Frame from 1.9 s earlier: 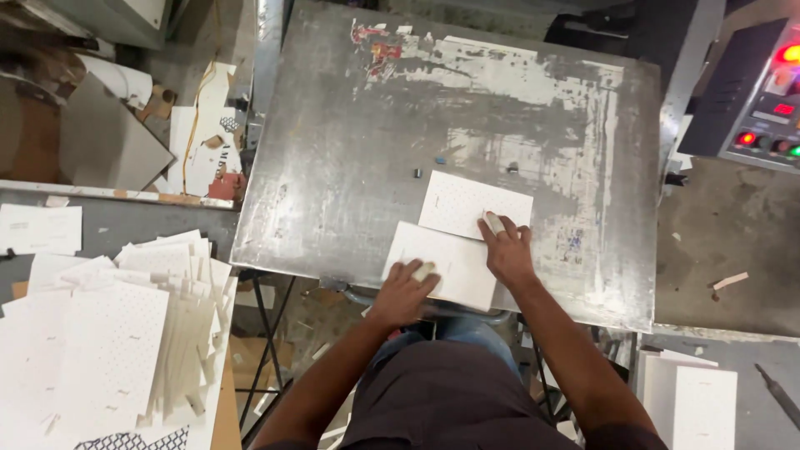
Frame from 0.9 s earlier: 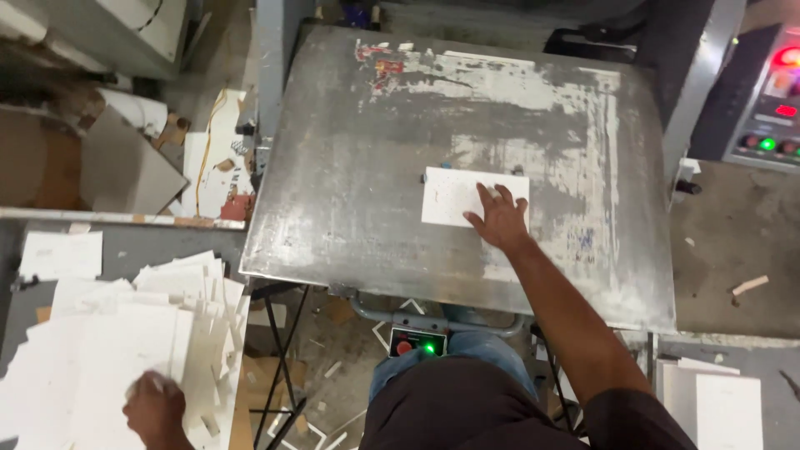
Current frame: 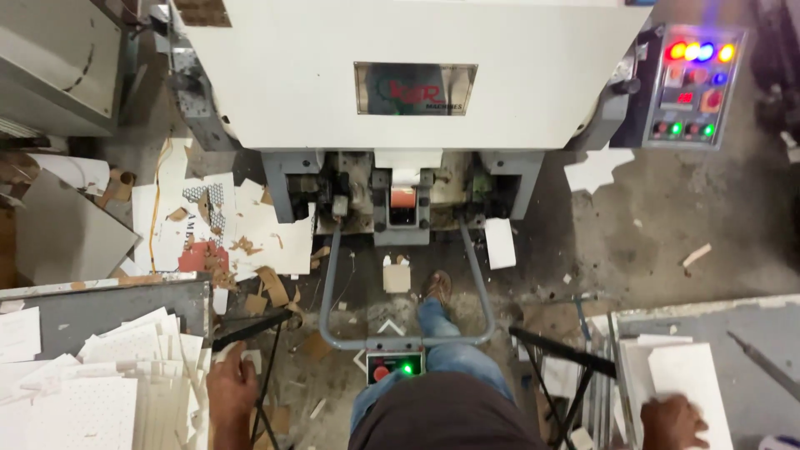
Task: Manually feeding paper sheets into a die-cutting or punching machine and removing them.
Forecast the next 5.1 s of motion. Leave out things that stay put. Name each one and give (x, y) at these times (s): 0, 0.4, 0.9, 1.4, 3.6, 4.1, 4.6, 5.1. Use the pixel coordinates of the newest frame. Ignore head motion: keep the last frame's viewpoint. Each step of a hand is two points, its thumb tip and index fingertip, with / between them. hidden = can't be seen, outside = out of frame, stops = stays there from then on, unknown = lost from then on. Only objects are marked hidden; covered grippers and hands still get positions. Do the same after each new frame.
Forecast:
white dotted paper sheet: hidden hidden hidden (427, 223) hidden (69, 412) stops
white dotted paper sheet: (690, 394) (684, 379) (751, 363) (530, 200) hidden hidden (423, 88) (425, 232)
white dotted paper sheet: hidden hidden hidden (686, 380) (686, 380) (686, 380) (567, 269) (475, 184)
left hand: (248, 356)/(242, 340) (278, 343)/(276, 327) (367, 275)/(377, 257) (440, 283)/(428, 245) unknown
right hand: (647, 397)/(676, 399) (653, 391)/(662, 389) (751, 371)/(749, 373) (549, 231)/(540, 213) unknown

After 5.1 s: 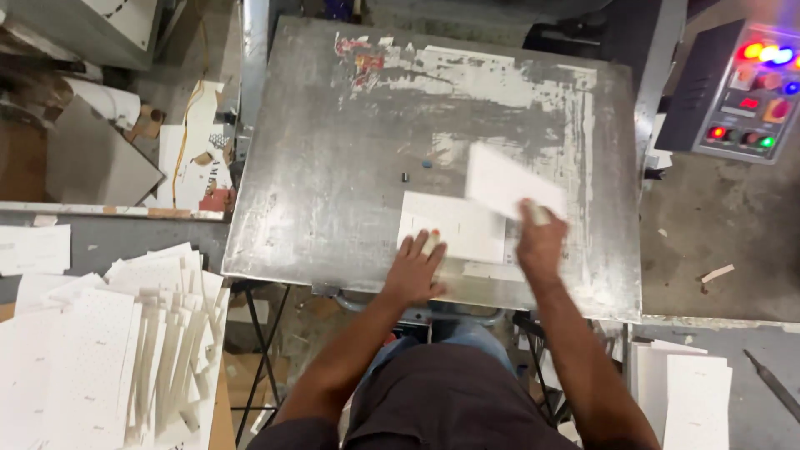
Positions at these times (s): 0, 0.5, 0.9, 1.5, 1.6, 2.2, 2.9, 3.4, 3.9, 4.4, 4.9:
white dotted paper sheet: (451, 228) (372, 293) (115, 313) (83, 384) (83, 384) (83, 384) (83, 384) (83, 384) (83, 384) hidden hidden
white dotted paper sheet: (512, 185) (450, 209) (447, 212) (466, 97) hidden hidden hidden (452, 214) (396, 294) (106, 305) (86, 379)
white dotted paper sheet: (698, 404) (698, 404) (698, 404) (698, 404) (698, 404) (702, 414) (627, 304) (545, 184) (449, 213) (448, 210) (461, 142)
left hand: (446, 287)/(441, 245) (343, 314)/(356, 295) (101, 376)/(109, 360) (139, 378)/(110, 385) (160, 362)/(140, 364) (254, 307)/(249, 295) (384, 228)/(391, 206) (453, 270)/(442, 228) (371, 318)/(386, 300) (92, 365)/(103, 355) (137, 393)/(122, 399)
right hand: (531, 224)/(523, 206) (460, 236)/(451, 221) (441, 242)/(448, 212) (564, 195)/(574, 179) (606, 250)/(623, 236) (677, 438)/(680, 447) (777, 380)/(768, 382) (556, 221)/(550, 207) (458, 241)/(449, 225) (444, 242)/(446, 211) (522, 182)/(530, 160)

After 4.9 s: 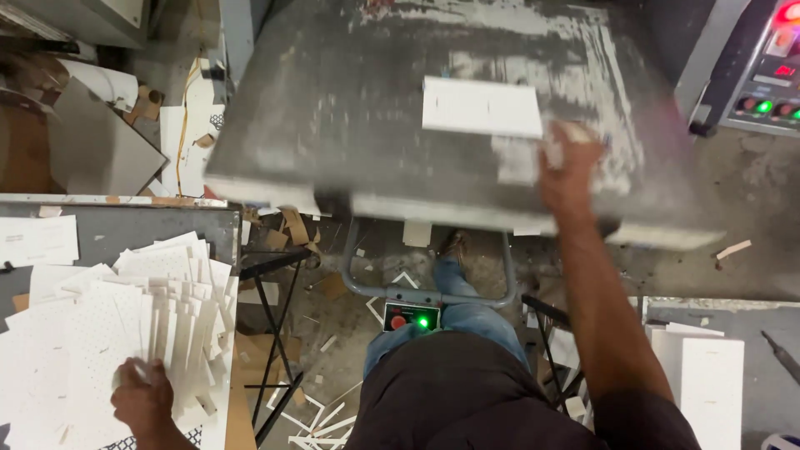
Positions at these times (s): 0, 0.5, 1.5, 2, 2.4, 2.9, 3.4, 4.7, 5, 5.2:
white dotted paper sheet: (481, 108) hidden hidden (476, 169) (430, 255) (245, 251) (93, 366) (103, 352) stops
white dotted paper sheet: (711, 394) (711, 394) (775, 387) (648, 174) (474, 186) (464, 180) (464, 158) hidden hidden (502, 33)
white dotted paper sheet: hidden hidden (711, 387) (711, 387) (711, 387) (711, 387) (711, 387) (710, 396) (798, 396) outside
left hand: (156, 362)/(142, 367) (197, 313)/(189, 306) (362, 225)/(367, 203) (472, 227)/(467, 186) (405, 285)/(416, 265) (206, 304)/(213, 278) (154, 376)/(126, 377) (324, 270)/(326, 251) (382, 241)/(387, 218) (459, 185)/(470, 157)
right hand: (545, 152)/(556, 127) (652, 356)/(726, 366) (775, 421)/(765, 423) (651, 216)/(648, 210) (485, 220)/(474, 201) (478, 216)/(468, 196) (480, 182)/(484, 157) (666, 423)/(679, 426) (769, 440)/(777, 433) (797, 349)/(799, 337)

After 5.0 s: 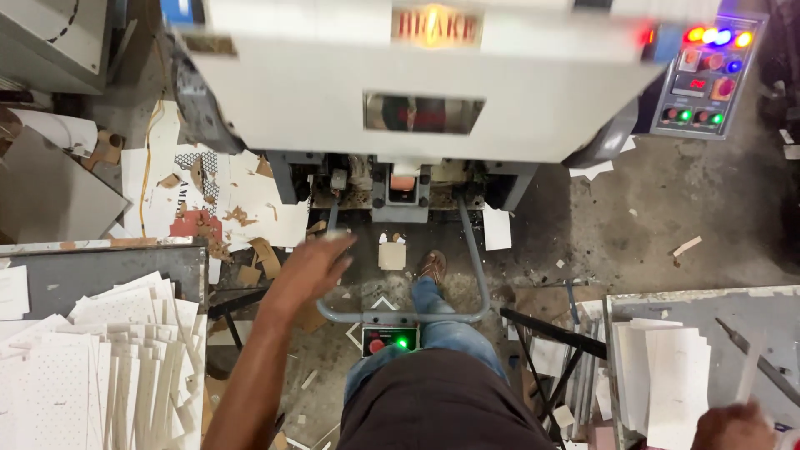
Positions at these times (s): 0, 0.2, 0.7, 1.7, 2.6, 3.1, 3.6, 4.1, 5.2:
white dotted paper sheet: hidden (435, 63) (427, 228) (31, 378) (56, 378) (56, 378) (56, 378) (56, 378) hidden
white dotted paper sheet: (750, 369) (743, 268) (467, 184) (423, 198) hidden hidden hidden (430, 181) (72, 337)
white dotted paper sheet: (675, 385) (675, 385) (675, 385) (675, 385) (675, 385) (675, 385) (633, 279) (596, 184) (418, 200)
left hand: (348, 262)/(353, 239) (414, 201)/(421, 174) (431, 292)/(420, 249) outside/(37, 439) (218, 335)/(214, 328) (281, 298)/(279, 285) (333, 261)/(337, 247) (436, 239)/(425, 200) (70, 416)/(77, 394)
right hand: (737, 417)/(743, 411) (740, 324)/(741, 313) (489, 217)/(481, 204) (426, 225)/(433, 193) (620, 319)/(656, 310) unknown

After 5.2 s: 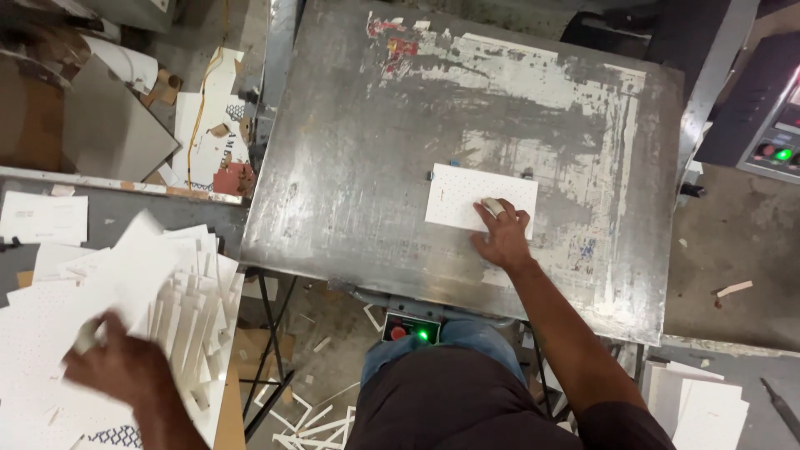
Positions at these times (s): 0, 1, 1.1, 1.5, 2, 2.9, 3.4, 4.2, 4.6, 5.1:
white dotted paper sheet: (122, 285) (131, 327) (131, 327) (131, 327) (131, 327) (131, 327) (131, 327) hidden hidden hidden
white dotted paper sheet: (481, 201) hidden hidden hidden hidden (440, 269) (231, 240) (123, 321) (137, 321) (137, 321)
white dotted paper sheet: (709, 418) (709, 418) (712, 425) (719, 429) (791, 444) (494, 202) (483, 189) (520, 38) hidden hidden
left hand: (112, 346)/(119, 327) (277, 312)/(275, 293) (306, 303)/(310, 287) (338, 285)/(343, 271) (416, 244)/(425, 225) (409, 291)/(427, 273) (198, 270)/(205, 263) (167, 338)/(147, 337) (263, 281)/(260, 266) (318, 264)/(316, 249)
right hand: (478, 234)/(478, 207) (641, 352)/(709, 373) (652, 418)/(686, 437) (680, 442)/(679, 449) outside (491, 229)/(483, 212) (482, 218)/(472, 200) (665, 232)/(691, 219) (658, 431)/(681, 446) (662, 435)/(679, 439)

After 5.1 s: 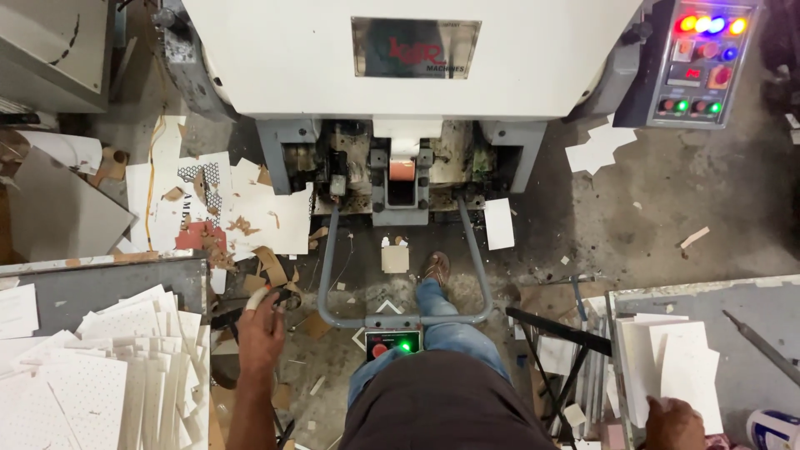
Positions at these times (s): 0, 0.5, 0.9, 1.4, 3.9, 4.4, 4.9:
white dotted paper sheet: hidden hidden (432, 181) (396, 280) (81, 412) stops
white dotted paper sheet: (689, 381) (683, 399) (647, 225) (427, 208) hidden (431, 175) (387, 281)
white dotted paper sheet: hidden hidden (685, 368) (685, 368) hidden (599, 170) (430, 203)
left hand: (279, 308)/(275, 294) (336, 274)/(342, 256) (435, 231)/(429, 196) (376, 309)/(386, 293) (371, 261)/(380, 245) (438, 219)/(427, 183) (371, 309)/(383, 292)
right hand: (651, 403)/(668, 403) (693, 399)/(713, 399) (666, 263)/(660, 262) (450, 238)/(438, 223) unknown

